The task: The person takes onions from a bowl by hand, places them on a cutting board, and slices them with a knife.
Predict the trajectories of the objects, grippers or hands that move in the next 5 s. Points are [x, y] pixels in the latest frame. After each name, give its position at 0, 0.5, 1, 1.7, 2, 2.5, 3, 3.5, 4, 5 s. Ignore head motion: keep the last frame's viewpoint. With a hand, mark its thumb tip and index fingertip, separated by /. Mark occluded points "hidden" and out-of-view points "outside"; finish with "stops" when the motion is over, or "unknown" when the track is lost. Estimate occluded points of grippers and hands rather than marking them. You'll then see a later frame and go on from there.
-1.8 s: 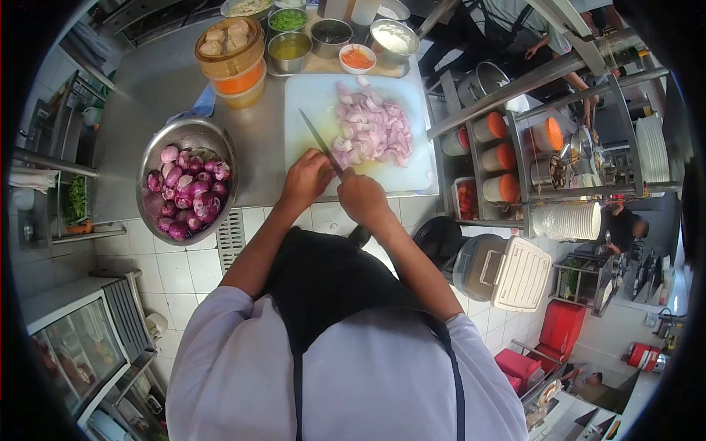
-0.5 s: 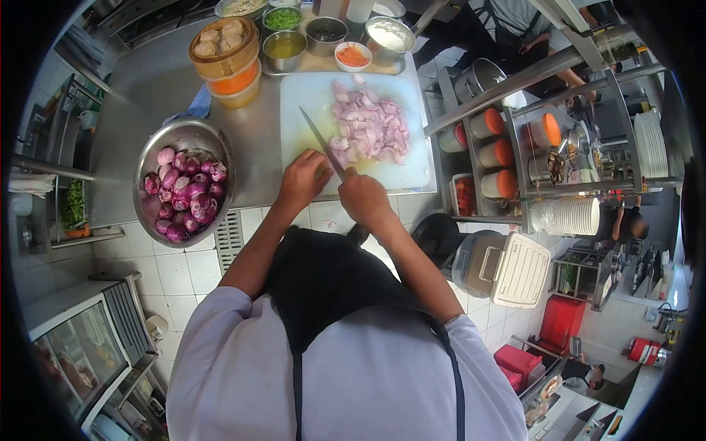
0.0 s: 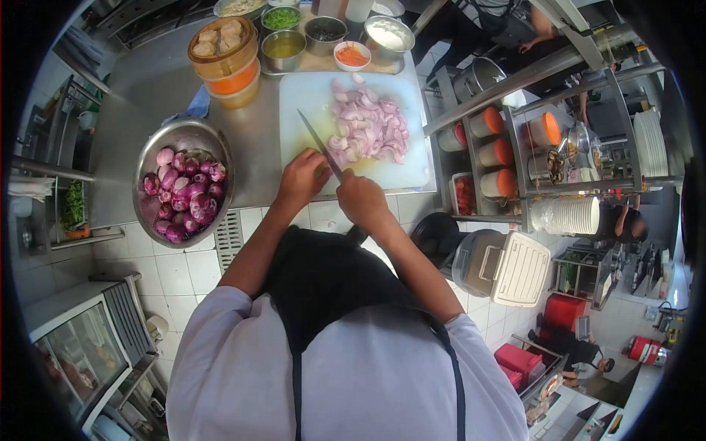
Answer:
kitchen knife with yellow handle: [330, 159] [327, 156] [323, 151] [361, 134] [395, 152] [413, 189] [379, 147] [384, 158] [451, 201] [435, 186]
pile of sliced red onion: [370, 123] [370, 123] [370, 123] [385, 120] [386, 118] [381, 124] [374, 116] [384, 120] [384, 119] [374, 124]
left hand: [328, 171]/[325, 163] [326, 172]/[325, 162] [328, 172]/[326, 162] [363, 161]/[381, 148] [369, 151]/[392, 135] [324, 116]/[331, 93] [221, 173]/[217, 157] [314, 146]/[308, 126] [406, 164]/[420, 149] [401, 88]/[395, 72]
right hand: [346, 188]/[350, 183] [342, 187]/[345, 182] [337, 184]/[341, 179] [383, 167]/[394, 159] [411, 175]/[419, 168] [433, 217]/[437, 215] [399, 168]/[404, 161] [396, 184]/[401, 185] [450, 227]/[456, 226] [434, 221]/[440, 218]

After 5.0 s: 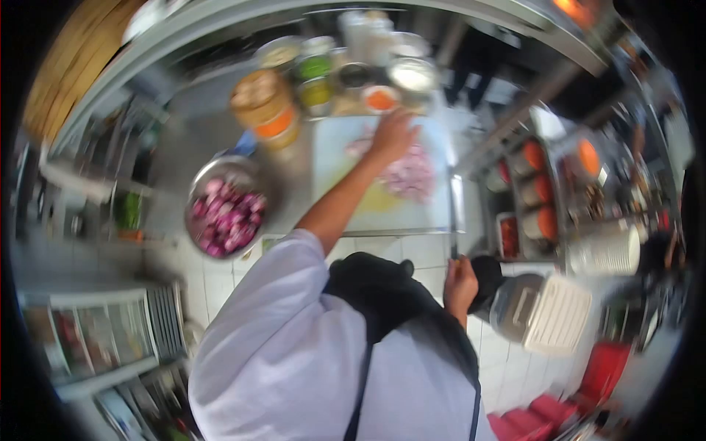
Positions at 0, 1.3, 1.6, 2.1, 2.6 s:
kitchen knife with yellow handle: [455, 226] [371, 197] [369, 215] [366, 229] [354, 210]
left hand: [418, 129]/[413, 115] [347, 190]/[341, 190] [338, 196]/[333, 193] stops
right hand: [451, 261]/[459, 258] [383, 233]/[392, 226] [382, 252]/[391, 245] [383, 265]/[390, 261] [367, 240]/[373, 238]

